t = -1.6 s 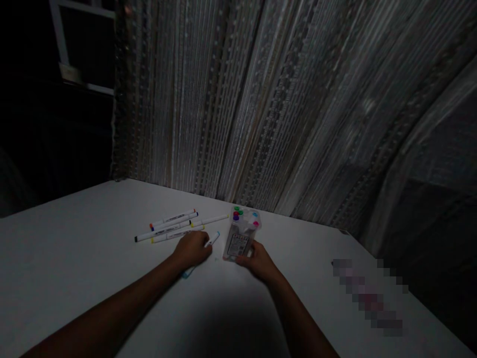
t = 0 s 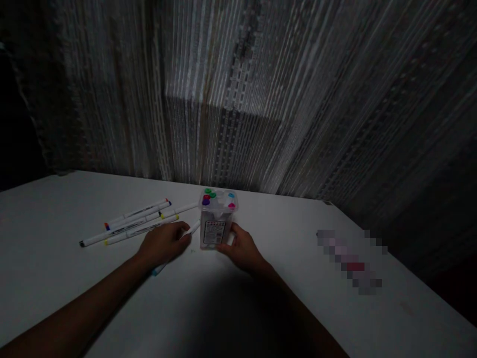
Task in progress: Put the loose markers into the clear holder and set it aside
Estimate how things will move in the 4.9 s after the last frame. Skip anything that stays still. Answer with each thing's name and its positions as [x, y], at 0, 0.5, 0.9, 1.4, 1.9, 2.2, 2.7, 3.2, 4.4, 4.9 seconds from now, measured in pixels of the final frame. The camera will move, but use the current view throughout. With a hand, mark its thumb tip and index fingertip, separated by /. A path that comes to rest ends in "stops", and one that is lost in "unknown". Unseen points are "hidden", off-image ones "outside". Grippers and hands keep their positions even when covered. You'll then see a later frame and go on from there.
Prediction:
white marker with teal caps: [177, 248] [176, 250] [178, 246] [177, 248] [179, 247] [179, 246] [180, 243] [168, 205] hidden [210, 196]
left hand: [189, 235]/[188, 231] [190, 235]/[188, 230] [190, 235]/[189, 229] [188, 235]/[189, 228] [188, 236]/[189, 228] [189, 236]/[189, 229] [187, 238]/[187, 238] [172, 204]/[167, 193] [214, 192]/[212, 188] [169, 224]/[166, 207]

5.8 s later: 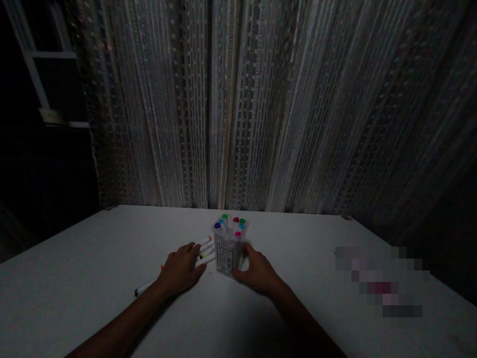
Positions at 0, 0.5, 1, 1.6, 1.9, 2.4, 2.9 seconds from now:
white marker with dark blue caps: [200, 252] hidden hidden [191, 265] [191, 265] [193, 260] [201, 249]
white marker with black caps: [168, 276] hidden hidden [172, 286] [172, 286] [179, 278] [196, 263]
white marker with bright yellow caps: [189, 271] [190, 286] [197, 294] stops
white marker with pale yellow caps: [204, 254] hidden hidden [181, 245] [168, 256] hidden hidden
left hand: [202, 262]/[201, 248] [209, 254]/[212, 245] [213, 257]/[211, 258] [163, 254]/[159, 260] [172, 268]/[172, 251] [191, 265]/[188, 250] [207, 262]/[205, 244]

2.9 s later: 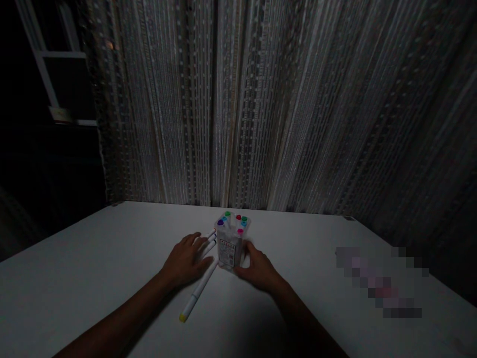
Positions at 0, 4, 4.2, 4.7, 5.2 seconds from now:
white marker with dark blue caps: [204, 245] [199, 231] [199, 232] [199, 234] [193, 224]
white marker with black caps: [199, 259] [205, 270] stops
left hand: [210, 257]/[208, 240] [203, 231]/[201, 227] [203, 231]/[199, 227] [205, 235]/[201, 234] [199, 222]/[197, 225]

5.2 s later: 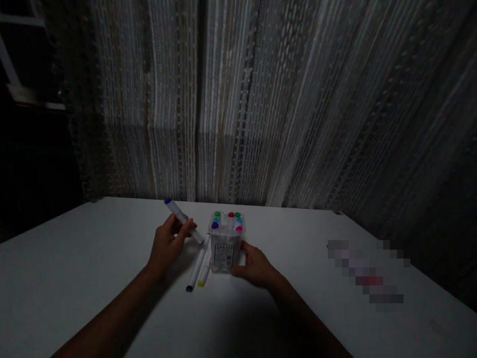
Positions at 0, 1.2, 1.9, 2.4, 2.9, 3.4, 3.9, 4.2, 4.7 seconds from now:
white marker with dark blue caps: [184, 221] [217, 211] [220, 215] [221, 221] stops
left hand: [191, 219]/[189, 222] [229, 217]/[219, 214] [234, 219]/[227, 217] [222, 221]/[220, 213] [212, 236]/[206, 215] [217, 236]/[215, 223] [224, 248]/[217, 238] [223, 251]/[216, 244] [216, 243]/[208, 252]

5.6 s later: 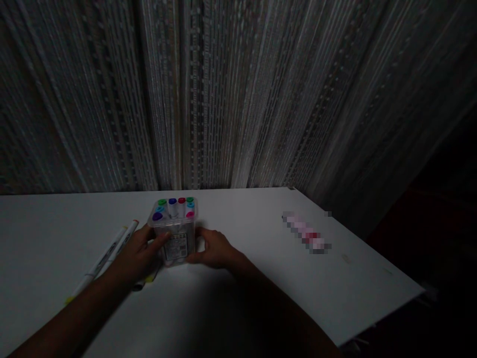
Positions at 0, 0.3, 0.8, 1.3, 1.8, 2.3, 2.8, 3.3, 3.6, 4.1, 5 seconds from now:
left hand: [171, 231]/[163, 238] [172, 230]/[162, 239] [172, 232]/[171, 230] [175, 233]/[172, 227] [169, 230]/[164, 238] [175, 235]/[172, 226] [172, 233]/[173, 226] [170, 232]/[170, 231] [173, 234]/[173, 226] stops

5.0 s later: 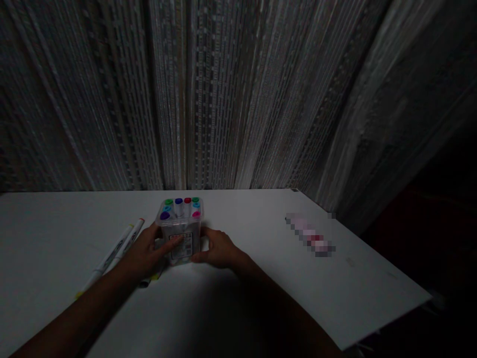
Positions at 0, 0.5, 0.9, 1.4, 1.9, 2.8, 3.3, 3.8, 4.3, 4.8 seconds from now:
clear plastic marker holder: [181, 232] [180, 231] [182, 231] [183, 231] [182, 232] [180, 232] [180, 232] [180, 232] [180, 232] [190, 224]
left hand: [180, 235]/[178, 225] [177, 234]/[177, 226] [179, 234]/[179, 225] [181, 233]/[180, 223] [180, 233]/[179, 224] [177, 235]/[177, 225] [177, 235]/[177, 225] [177, 235]/[177, 226] [177, 235]/[177, 226] [155, 223]/[154, 207]
right hand: [190, 263]/[192, 234] [190, 262]/[191, 233] [191, 263]/[193, 235] [192, 262]/[194, 234] [191, 262]/[194, 235] [190, 264]/[193, 235] [189, 263]/[192, 236] [188, 263]/[192, 236] [189, 264]/[192, 235] [195, 251]/[197, 230]

